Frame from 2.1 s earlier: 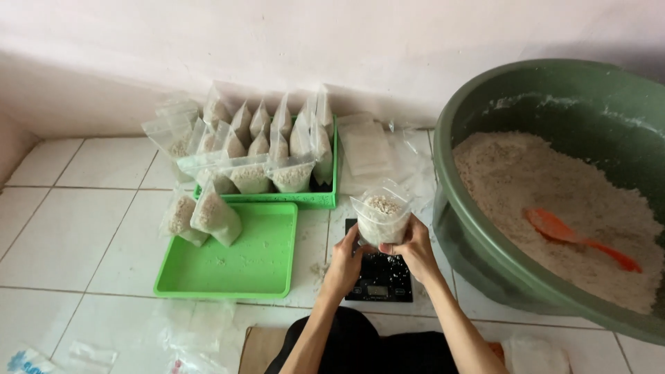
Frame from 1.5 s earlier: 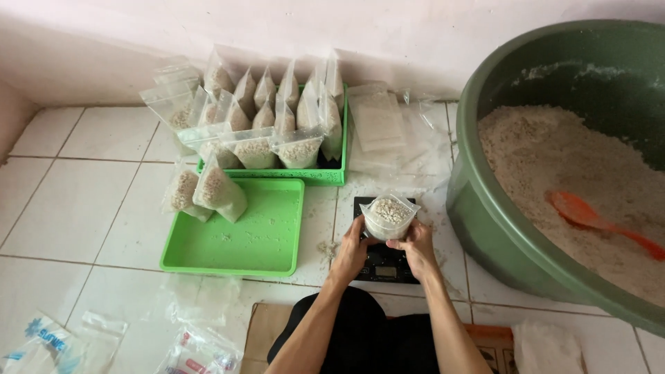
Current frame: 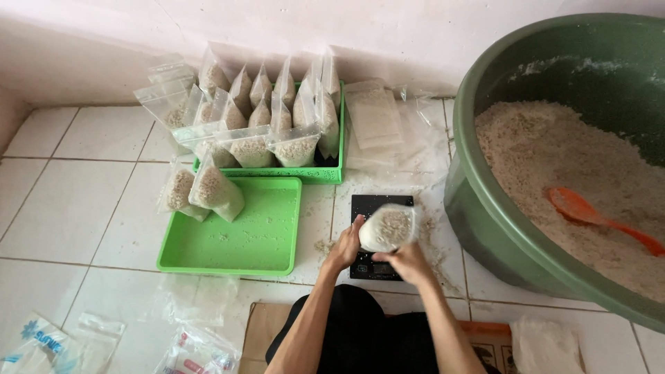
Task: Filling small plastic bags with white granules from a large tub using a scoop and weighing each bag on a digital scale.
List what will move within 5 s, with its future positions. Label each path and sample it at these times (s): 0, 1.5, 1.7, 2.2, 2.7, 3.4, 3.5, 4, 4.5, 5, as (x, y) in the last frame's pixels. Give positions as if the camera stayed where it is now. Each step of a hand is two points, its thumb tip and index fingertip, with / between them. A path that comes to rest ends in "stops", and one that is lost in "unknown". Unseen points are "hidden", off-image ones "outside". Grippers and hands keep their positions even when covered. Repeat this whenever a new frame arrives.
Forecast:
clear zip bag filled with white granules: (389, 230) (387, 243) (393, 239) (395, 237) (396, 238) (394, 230) (392, 230) (403, 224) (396, 218) (390, 220)
left hand: (358, 213)/(365, 223) (367, 231)/(364, 224) (364, 217)/(372, 242) (367, 216)/(375, 226) (365, 215)/(380, 242) (378, 216)/(373, 213) (372, 220)/(371, 216) (366, 222)/(366, 218) (372, 219)/(379, 207) (368, 218)/(376, 208)
right hand: (370, 261)/(382, 225) (370, 250)/(390, 213) (371, 251)/(391, 213) (373, 253)/(391, 212) (375, 254)/(391, 211) (372, 249)/(394, 210) (373, 249)/(394, 211) (374, 248)/(399, 211) (391, 247)/(402, 205) (394, 253)/(404, 210)

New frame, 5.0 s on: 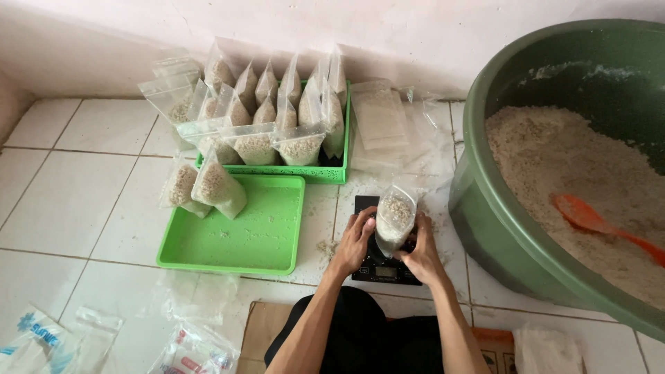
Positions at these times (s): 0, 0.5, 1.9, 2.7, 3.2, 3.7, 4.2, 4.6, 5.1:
clear zip bag filled with white granules: (394, 221) (388, 218) (388, 218) (398, 224) (392, 235) stops
left hand: (371, 219)/(379, 208) (362, 213)/(370, 207) (356, 212)/(367, 209) (393, 226)/(378, 195) (391, 233)/(382, 218) (384, 226)/(379, 221) (379, 222)/(379, 219) (368, 217)/(373, 210) (367, 218)/(375, 212)
right hand: (397, 254)/(408, 211) (417, 254)/(408, 211) (423, 253)/(411, 213) (408, 234)/(415, 202) (397, 240)/(401, 224) (411, 230)/(416, 221) (422, 235)/(412, 224) (415, 231)/(421, 224) (428, 232)/(423, 222)

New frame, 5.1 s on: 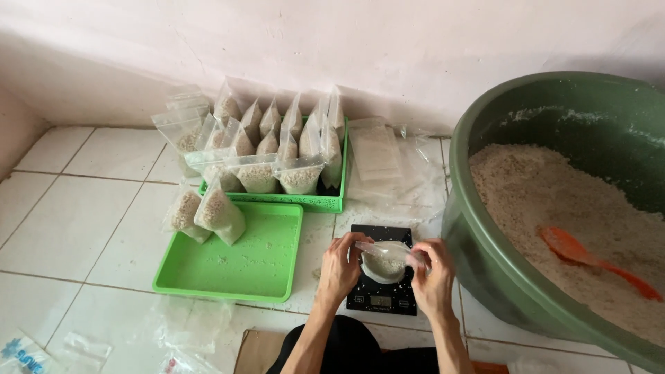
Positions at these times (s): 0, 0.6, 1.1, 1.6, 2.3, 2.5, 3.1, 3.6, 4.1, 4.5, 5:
left hand: (359, 247)/(366, 240) (357, 264)/(374, 248) (374, 263)/(384, 252) (373, 267)/(384, 254) (373, 268)/(384, 256) (367, 255)/(373, 252) (369, 253)/(365, 254) (369, 253)/(370, 251) (370, 257)/(375, 253) (371, 262)/(378, 251) (374, 255)/(377, 248)
right hand: (418, 260)/(412, 251) (413, 265)/(402, 252) (404, 265)/(398, 254) (406, 266)/(397, 254) (402, 261)/(398, 252) (415, 261)/(409, 257) (401, 262)/(404, 262) (412, 266)/(406, 258) (402, 269)/(395, 259) (406, 262)/(404, 258) (426, 258)/(422, 258)

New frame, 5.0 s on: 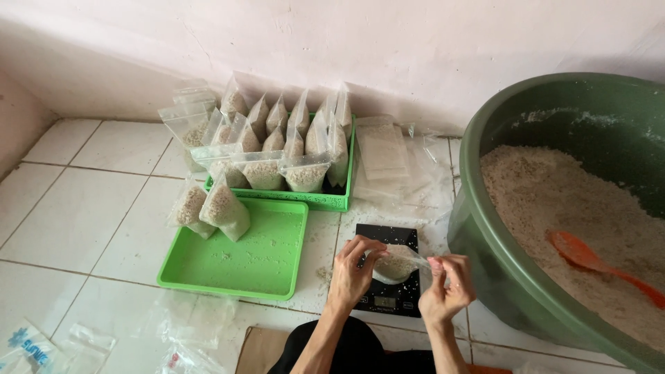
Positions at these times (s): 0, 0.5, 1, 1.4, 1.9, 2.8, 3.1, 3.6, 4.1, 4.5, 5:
clear zip bag filled with white granules: (395, 264) (398, 265) (420, 262) stops
left hand: (382, 254)/(385, 247) (395, 261)/(395, 260) (423, 217)/(415, 228) (554, 121)/(545, 106) (582, 142)/(570, 114) outside (582, 138)/(563, 119) outside outside (563, 147)/(532, 168) (423, 234)/(435, 206)
right hand: (434, 259)/(430, 259) (433, 261)/(431, 258) (432, 232)/(429, 228) (578, 121)/(575, 85) outside outside outside outside outside outside (447, 248)/(425, 232)

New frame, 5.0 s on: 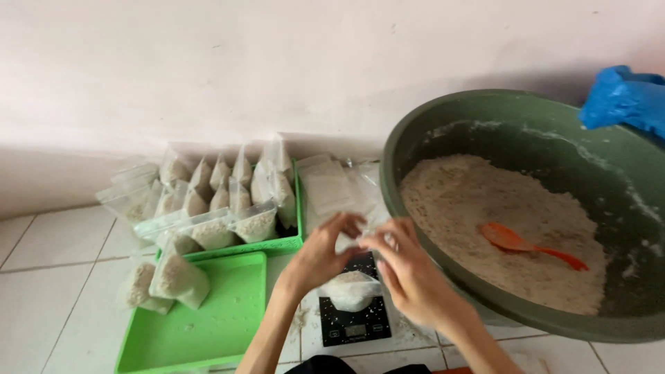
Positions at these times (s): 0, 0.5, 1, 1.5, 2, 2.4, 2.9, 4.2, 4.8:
clear zip bag filled with white granules: (351, 291) (352, 289) (347, 292) (323, 276) (218, 264) (199, 276) stops
empty clear zip bag: hidden hidden hidden hidden hidden hidden hidden (321, 191) (314, 220)
left hand: (361, 251)/(365, 223) (348, 287)/(347, 279) (335, 282)/(336, 285) (302, 265)/(314, 262) (198, 267)/(208, 261) (178, 274)/(181, 272) (199, 273)/(183, 260) (324, 216)/(317, 210) (304, 233)/(304, 221)
right hand: (383, 258)/(358, 248) (371, 288)/(371, 280) (365, 280)/(368, 282) (365, 291)/(371, 280) (366, 304)/(364, 290) (369, 307)/(364, 296) (363, 307)/(360, 297) (367, 326)/(354, 311) (354, 308)/(357, 287)

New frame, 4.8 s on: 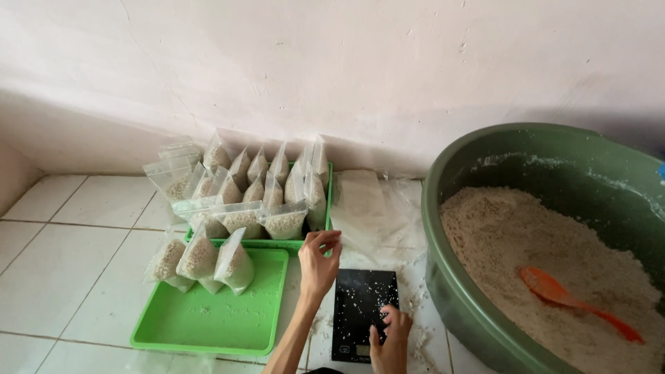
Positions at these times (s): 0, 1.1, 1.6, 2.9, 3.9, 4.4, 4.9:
empty clear zip bag: (351, 235) (366, 310) (372, 320) (364, 329) (340, 315) (337, 312) (353, 330)
left hand: (338, 246)/(341, 234) (379, 340)/(347, 273) (387, 349)/(353, 283) (379, 341)/(350, 294) (362, 336)/(342, 284) (354, 328)/(328, 272) (374, 348)/(344, 290)
right hand: (374, 331)/(381, 310) (363, 340)/(374, 311) (396, 326)/(391, 311) (386, 334)/(372, 310) outside/(352, 290) (372, 371)/(361, 292) (388, 327)/(381, 313)

